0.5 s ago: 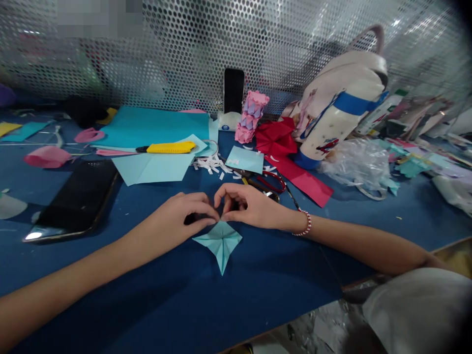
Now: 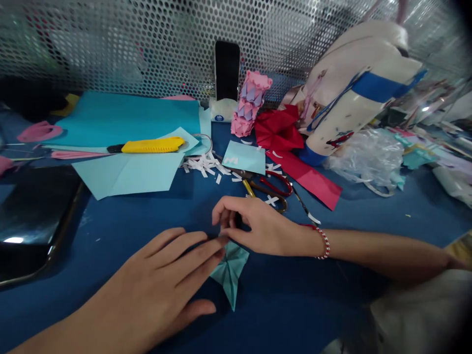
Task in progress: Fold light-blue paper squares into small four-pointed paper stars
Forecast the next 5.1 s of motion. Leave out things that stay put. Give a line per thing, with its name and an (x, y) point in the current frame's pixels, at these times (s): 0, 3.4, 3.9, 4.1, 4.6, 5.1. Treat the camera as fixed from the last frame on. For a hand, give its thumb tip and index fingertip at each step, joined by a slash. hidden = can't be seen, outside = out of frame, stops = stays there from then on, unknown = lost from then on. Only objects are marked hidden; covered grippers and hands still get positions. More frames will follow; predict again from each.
light-blue origami star: (229, 267) (228, 254) (227, 251) (227, 252) (227, 260) (226, 262)
right hand: (227, 231)/(216, 227) (237, 244)/(232, 242) (236, 235)/(228, 240) (232, 232)/(230, 239) (233, 249)/(224, 237) (233, 269)/(223, 239)

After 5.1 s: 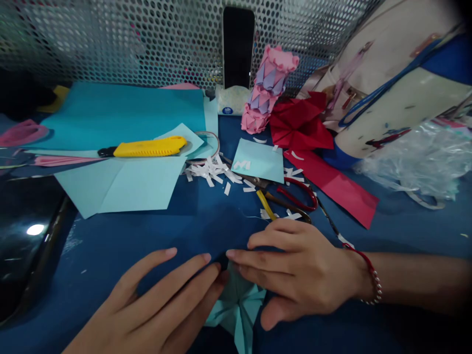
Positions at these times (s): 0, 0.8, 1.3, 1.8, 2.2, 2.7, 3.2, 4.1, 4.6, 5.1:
left hand: (198, 331)/(223, 288) (207, 326)/(223, 290) (204, 330)/(227, 291) (213, 352)/(233, 305) outside/(235, 293) outside/(235, 308) outside/(239, 313) outside/(239, 311) (208, 345)/(238, 309) outside/(247, 301)
right hand: (249, 324)/(234, 270) (255, 290)/(228, 251) (249, 276)/(231, 261) (245, 287)/(232, 263) (252, 304)/(248, 286) (239, 304)/(241, 280) (241, 306)/(239, 290) (237, 295)/(240, 290) (233, 299)/(240, 282) (250, 330)/(248, 299)

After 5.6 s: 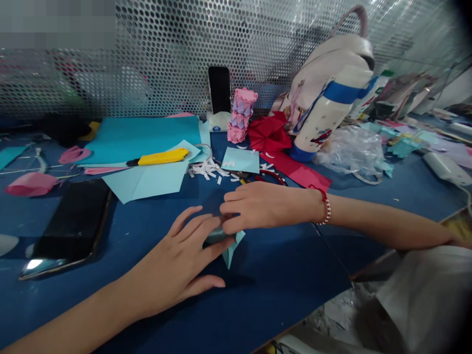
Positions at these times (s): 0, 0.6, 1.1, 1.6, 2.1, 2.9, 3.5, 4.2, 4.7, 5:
left hand: (226, 280)/(236, 240) (225, 292)/(232, 243) (234, 298)/(234, 243) (231, 294)/(234, 242) (233, 292)/(236, 245) (232, 293)/(232, 253) (226, 271)/(233, 255) (227, 227)/(222, 225) (227, 226)/(220, 225) (227, 225)/(218, 225)
right hand: (230, 225)/(233, 229) (227, 230)/(239, 234) (234, 230)/(246, 231) (233, 238)/(240, 234) (238, 233)/(231, 226) (230, 226)/(223, 226) (230, 231)/(226, 227) (234, 235)/(233, 226) (233, 234)/(230, 223) (231, 231)/(228, 223)

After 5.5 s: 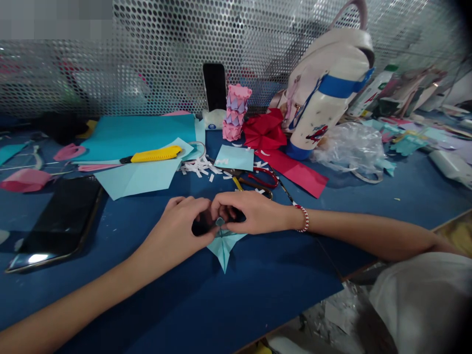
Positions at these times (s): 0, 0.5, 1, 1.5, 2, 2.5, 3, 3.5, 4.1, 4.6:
left hand: (222, 224)/(208, 222) (220, 226)/(207, 225) (221, 224)/(207, 224) (197, 239)/(209, 242) (203, 256)/(218, 246) (204, 262)/(216, 247) (212, 264)/(218, 247) (210, 266)/(214, 249) (211, 265)/(218, 247) (212, 268)/(220, 246)
right hand: (224, 226)/(218, 222) (226, 226)/(219, 222) (224, 227)/(221, 223) (221, 237)/(233, 230) (228, 242)/(226, 236) (228, 246)/(223, 236) (227, 246)/(224, 235) (228, 248)/(224, 234) (227, 242)/(222, 234) (229, 240)/(221, 232)

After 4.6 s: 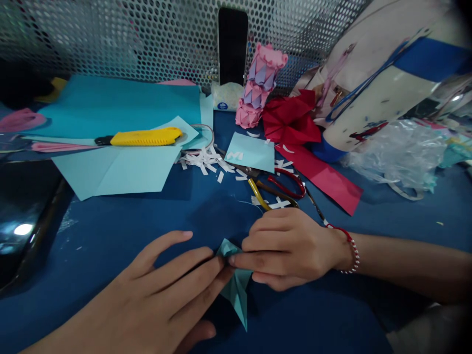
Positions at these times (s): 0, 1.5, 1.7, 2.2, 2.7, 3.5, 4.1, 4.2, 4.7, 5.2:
light-blue origami star: (235, 276) (236, 272) (235, 274) (232, 287) (237, 272) (235, 271) (235, 269) (235, 269) (237, 271) (237, 272)
left hand: (221, 319)/(230, 277) (221, 316)/(230, 275) (220, 308)/(230, 274) (213, 316)/(221, 275) (215, 324)/(234, 277) (212, 308)/(234, 275) (208, 296)/(233, 272) (207, 293)/(230, 270) stops
right hand: (249, 284)/(234, 262) (230, 243)/(221, 240) (233, 239)/(232, 243) (227, 236)/(227, 241) (239, 254)/(233, 242) (222, 249)/(220, 245) (220, 257)/(220, 244) (221, 255)/(222, 246) (223, 241)/(221, 244) (216, 260)/(229, 244)

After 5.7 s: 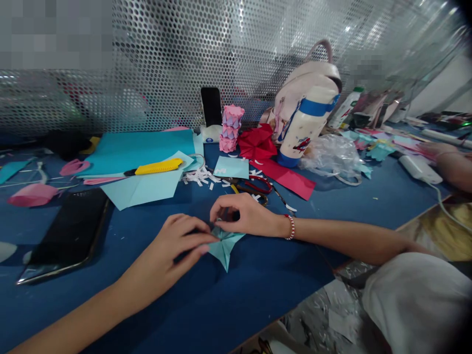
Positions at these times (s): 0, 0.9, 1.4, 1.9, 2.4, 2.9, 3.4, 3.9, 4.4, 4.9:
light-blue origami star: (223, 243) (219, 243) (220, 243) (217, 244) (216, 247) stops
left hand: (206, 241)/(217, 240) (218, 225)/(215, 216) (217, 225)/(215, 216) (219, 223)/(216, 214) (219, 222)/(217, 214) (220, 223)/(217, 217) (220, 222)/(215, 221) (223, 220)/(216, 221) (216, 222)/(211, 220) (216, 223)/(212, 218)
right hand: (215, 225)/(214, 225) (218, 234)/(221, 221) (213, 235)/(221, 222) (212, 237)/(220, 223) stops

